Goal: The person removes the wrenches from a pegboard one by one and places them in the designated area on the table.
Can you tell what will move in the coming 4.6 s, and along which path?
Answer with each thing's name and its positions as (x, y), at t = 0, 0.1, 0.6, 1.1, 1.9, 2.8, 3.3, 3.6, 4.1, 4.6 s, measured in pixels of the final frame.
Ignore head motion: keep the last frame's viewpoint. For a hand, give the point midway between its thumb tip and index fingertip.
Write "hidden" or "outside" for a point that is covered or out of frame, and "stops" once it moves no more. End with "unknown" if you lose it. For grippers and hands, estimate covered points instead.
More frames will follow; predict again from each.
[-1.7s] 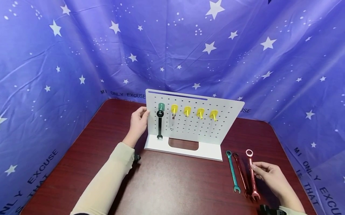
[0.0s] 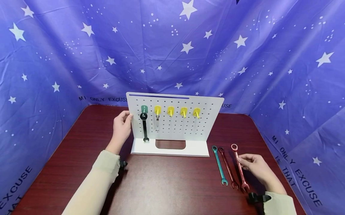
right hand: (240, 160) (240, 160) (239, 162) (239, 162) (239, 164) (239, 161) (235, 152) (229, 150) (212, 148) (198, 146)

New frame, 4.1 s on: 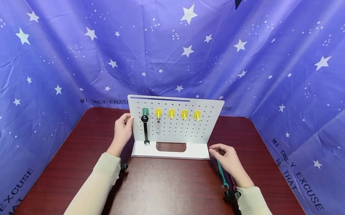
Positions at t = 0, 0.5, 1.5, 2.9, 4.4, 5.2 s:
right hand: (213, 150) (198, 148) (184, 145) (171, 139) (163, 132) (159, 128)

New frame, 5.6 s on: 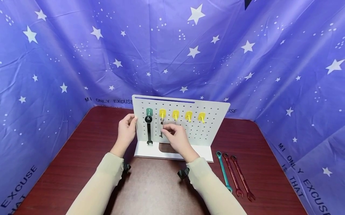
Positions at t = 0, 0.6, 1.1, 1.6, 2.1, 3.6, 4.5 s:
small silver wrench: (162, 128) (161, 131) (161, 132) (161, 133) (161, 135) (165, 137) (170, 142)
right hand: (163, 130) (163, 133) (163, 135) (163, 135) (163, 135) (167, 138) (173, 141)

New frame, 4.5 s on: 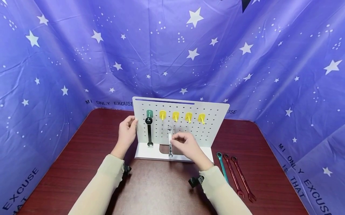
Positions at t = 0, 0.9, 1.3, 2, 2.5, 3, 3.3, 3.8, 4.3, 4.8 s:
small silver wrench: (170, 143) (178, 147) (181, 147) (189, 148) (194, 149) (200, 149) (203, 150) (209, 152) (220, 151) (226, 155)
right hand: (173, 142) (181, 146) (184, 146) (193, 147) (197, 149) (203, 149) (206, 150) (212, 151) (223, 151) (230, 154)

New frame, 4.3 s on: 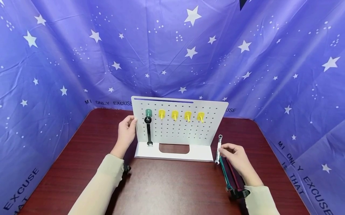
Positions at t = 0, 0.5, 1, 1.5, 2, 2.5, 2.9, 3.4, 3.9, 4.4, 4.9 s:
small silver wrench: (219, 150) (226, 153) (231, 156) (239, 159) (244, 164) (247, 169) (247, 169) hidden hidden hidden (246, 170)
right hand: (222, 150) (229, 152) (235, 156) (242, 159) (247, 164) (250, 168) (253, 169) (241, 160) (227, 155) (218, 155) (210, 152)

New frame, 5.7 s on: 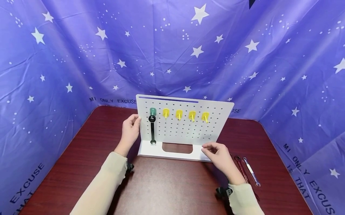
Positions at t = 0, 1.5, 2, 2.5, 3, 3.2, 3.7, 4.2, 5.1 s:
black wrench: (153, 130) (153, 130) (153, 130) (153, 130) (153, 130) (153, 130) (152, 130) (152, 132) (152, 140)
right hand: (204, 150) (186, 146) (180, 145) (172, 142) (165, 139) (163, 136) (154, 132) (153, 133) (153, 139)

